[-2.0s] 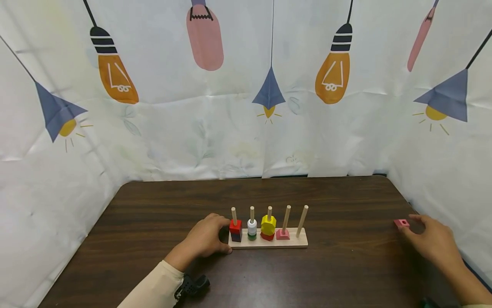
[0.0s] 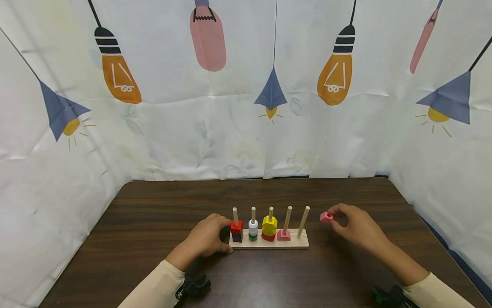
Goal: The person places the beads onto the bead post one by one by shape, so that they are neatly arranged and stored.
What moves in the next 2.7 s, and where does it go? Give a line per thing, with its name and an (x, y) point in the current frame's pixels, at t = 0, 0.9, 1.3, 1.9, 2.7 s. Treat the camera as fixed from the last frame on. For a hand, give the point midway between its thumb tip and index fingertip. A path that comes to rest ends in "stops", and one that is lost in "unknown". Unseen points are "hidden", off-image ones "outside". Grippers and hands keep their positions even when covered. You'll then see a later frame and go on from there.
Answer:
pink triangular bead: (327, 217) (299, 202) (291, 205) (287, 215) (284, 230)
right hand: (326, 222) (300, 207) (290, 211) (287, 218) (283, 233)

